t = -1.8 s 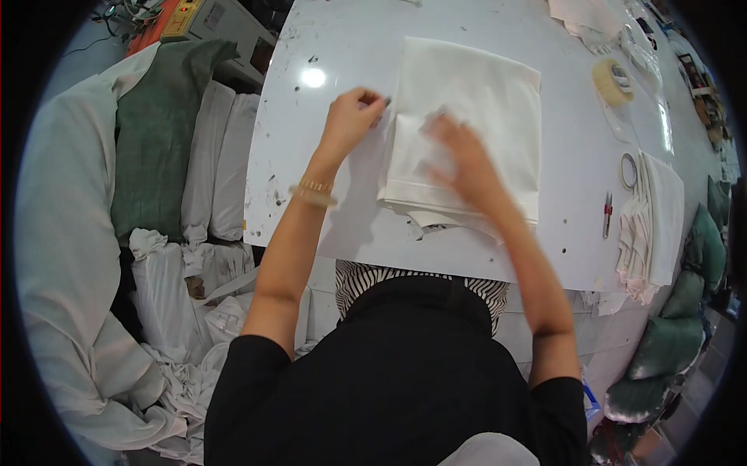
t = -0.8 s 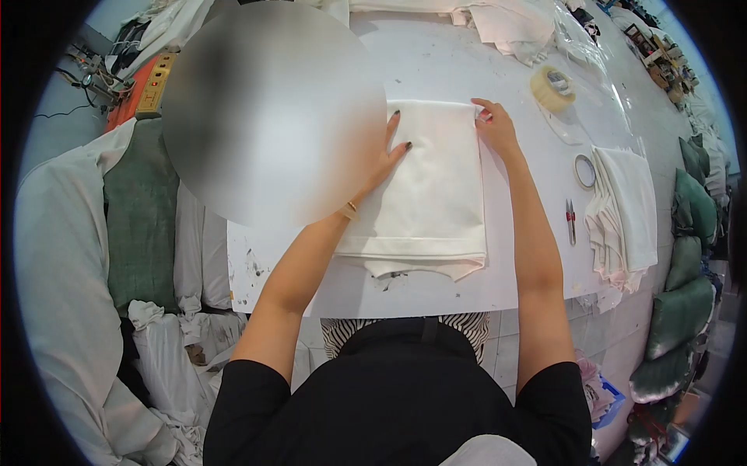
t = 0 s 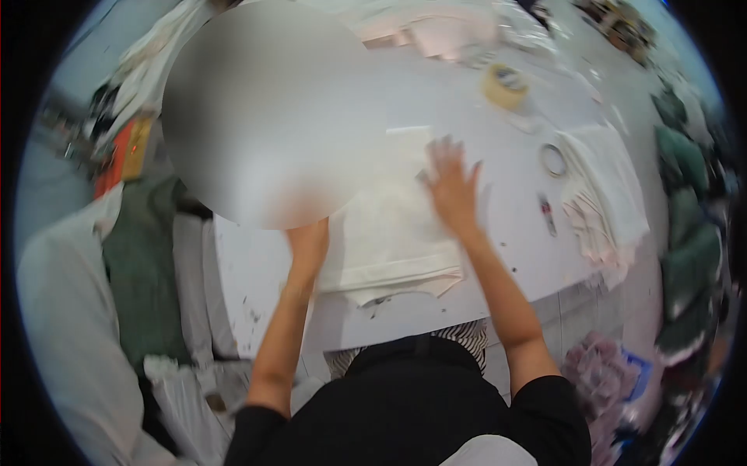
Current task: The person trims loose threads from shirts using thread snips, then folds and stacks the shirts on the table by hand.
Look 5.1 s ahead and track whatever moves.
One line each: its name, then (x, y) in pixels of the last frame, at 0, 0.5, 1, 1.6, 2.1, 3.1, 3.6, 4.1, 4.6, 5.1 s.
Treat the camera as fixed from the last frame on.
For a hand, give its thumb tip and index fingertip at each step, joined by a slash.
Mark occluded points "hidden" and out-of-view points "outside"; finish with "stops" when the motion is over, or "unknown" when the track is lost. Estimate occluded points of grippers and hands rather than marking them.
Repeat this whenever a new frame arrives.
folded white shirt: (385, 216) (386, 237) (609, 175) (613, 184) (600, 177) stops
white T-shirt with black lettering: hidden hidden outside outside outside (367, 33) (425, 160) (405, 42) (329, 67) (374, 265)
left hand: (328, 204)/(310, 179) (330, 256)/(320, 249) (561, 98)/(568, 87) (592, 179)/(586, 182) (463, 178)/(466, 173) (267, 217)/(251, 194) (328, 131)/(308, 114) unknown
right hand: (419, 180)/(428, 150) (446, 252)/(450, 242) (678, 210)/(669, 208) (639, 242)/(635, 238) (644, 183)/(646, 182) (401, 101)/(406, 109) (500, 256)/(499, 249) (693, 91)/(666, 64) unknown

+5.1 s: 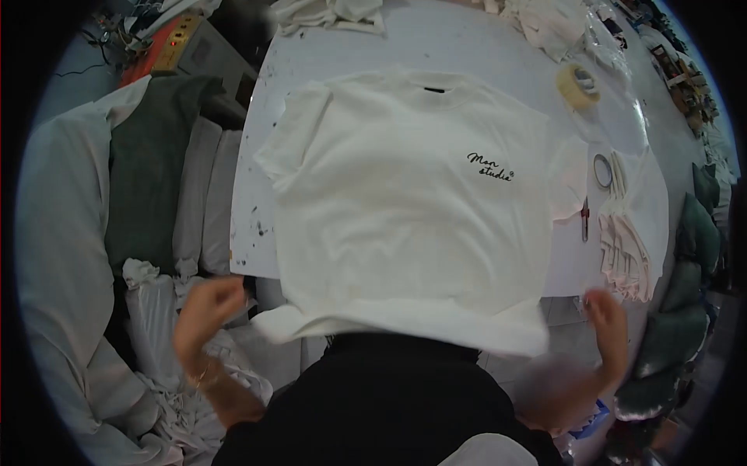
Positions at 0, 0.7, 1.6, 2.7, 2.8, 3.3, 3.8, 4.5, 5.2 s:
white T-shirt with black lettering: (411, 210) (411, 210) (411, 230) (414, 226) (416, 223) (416, 216) (425, 235) (430, 239) (436, 241)
left hand: (244, 295)/(243, 291) (378, 188)/(377, 169) (315, 181)/(334, 161) (389, 164)/(388, 150) (388, 156)/(385, 143) (357, 132)/(372, 134) (338, 144)/(351, 146) (469, 177)/(475, 163) (480, 189)/(475, 185)
right hand: (589, 304)/(586, 298) (497, 207)/(496, 198) (527, 197)/(517, 179) (455, 178)/(453, 161) (461, 166)/(461, 151) (516, 152)/(509, 149) (529, 163)/(526, 179) (506, 169)/(493, 171) (503, 173)/(491, 175)

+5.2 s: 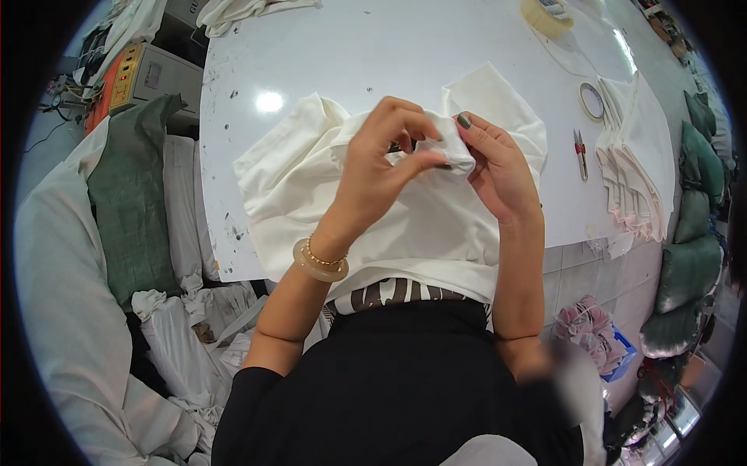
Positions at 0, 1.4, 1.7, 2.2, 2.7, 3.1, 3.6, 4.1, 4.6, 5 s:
white T-shirt with black lettering: (409, 210) (417, 208) (416, 208) (416, 209) (374, 215) (374, 215) (374, 215) (374, 215) (374, 215) (475, 228)
red-handled thread snips: (580, 154) (563, 137) (502, 144) (495, 138) (546, 148) (567, 154) stops
left hand: (435, 145)/(428, 142) (465, 125)/(450, 98) (462, 123)/(448, 96) (459, 118)/(446, 92) (426, 461)/(453, 444) (399, 461)/(404, 444) outside/(407, 446) outside/(415, 459) outside (435, 214)/(426, 214)
right hand: (465, 120)/(451, 125) (564, 147)/(561, 138) (497, 150)/(497, 138) (486, 140)/(494, 132) (572, 132)/(570, 136) unknown

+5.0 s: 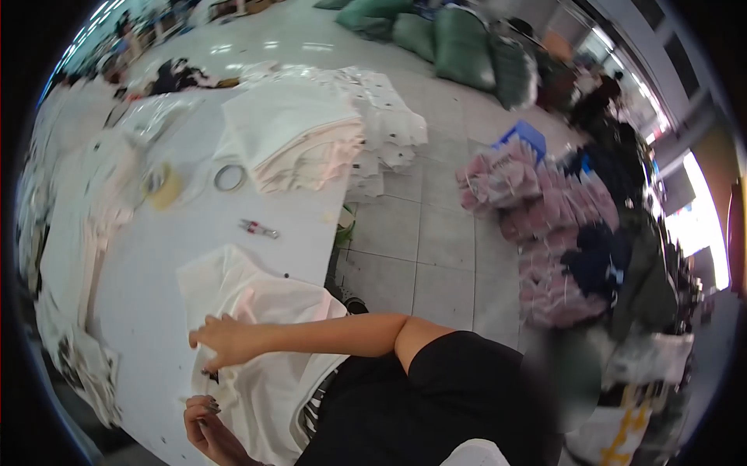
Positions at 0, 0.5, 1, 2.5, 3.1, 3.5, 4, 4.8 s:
white T-shirt with black lettering: (268, 355) (266, 357) (269, 352) (232, 399) (234, 405) (230, 407) (235, 404) (234, 411)
red-handled thread snips: (259, 228) (259, 228) (259, 228) (259, 228) (259, 228) (259, 228) (252, 225) (197, 315)
left hand: (200, 413)/(209, 411) (213, 371)/(192, 352) (223, 377)/(215, 371) (184, 370)/(181, 356) (198, 366)/(190, 360) (192, 373)/(191, 368) (187, 370)/(188, 363) (195, 369)/(189, 363)
right hand: (212, 369)/(201, 348) (207, 356)/(197, 347) (534, 431)/(531, 465) outside (203, 356)/(193, 350) (201, 361)/(199, 356) (246, 233)/(254, 221) (196, 327)/(189, 320)

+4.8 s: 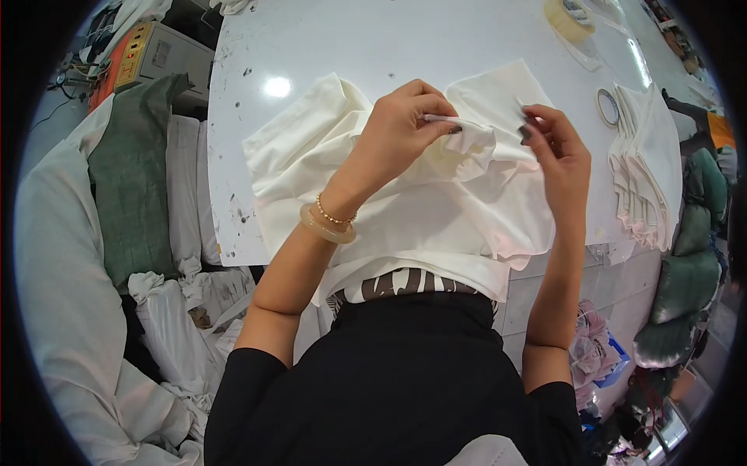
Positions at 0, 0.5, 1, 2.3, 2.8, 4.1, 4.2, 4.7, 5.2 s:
white T-shirt with black lettering: (414, 200) (412, 207) (413, 206) (418, 208) (427, 203) (475, 227) (479, 211) (401, 198) (394, 198)
red-handled thread snips: (529, 120) (497, 141) (492, 141) (495, 139) (581, 144) (474, 127) (472, 131) (501, 106) (503, 101)
left hand: (448, 121)/(453, 109) (451, 139)/(455, 128) (452, 139)/(454, 130) (459, 139)/(460, 128) (439, 136)/(433, 162) (430, 117)/(429, 139) (405, 107)/(419, 112) (346, 133)/(364, 110) (374, 144)/(373, 126)
right hand: (527, 129)/(528, 113) (492, 148)/(504, 133) (486, 146)/(499, 134) (491, 145)/(503, 135) (558, 140)/(548, 131) (480, 147)/(480, 136) (473, 148)/(464, 139) (482, 123)/(475, 122) (490, 109)/(482, 111)

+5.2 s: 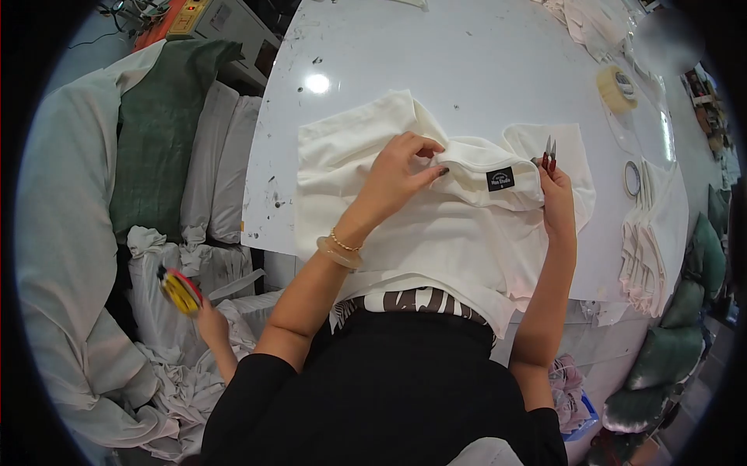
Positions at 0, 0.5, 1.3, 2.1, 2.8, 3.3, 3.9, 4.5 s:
white T-shirt with black lettering: (438, 221) (441, 230) (424, 232) (442, 239) stops
red-handled thread snips: (549, 157) (575, 181) (486, 186) (478, 185) (521, 193) (513, 196) (510, 195) (536, 185)
left hand: (436, 168)/(438, 151) (446, 187)/(452, 175) (458, 186)/(456, 177) (459, 182)/(464, 175) (467, 191)/(469, 182) (468, 193)/(471, 184) stops
right hand: (537, 163)/(530, 162) (561, 176)/(558, 169) (487, 193)/(480, 176) (490, 180)/(489, 170) (510, 197)/(523, 192) (504, 200)/(519, 191) (506, 200)/(520, 195) (502, 193)/(513, 175)

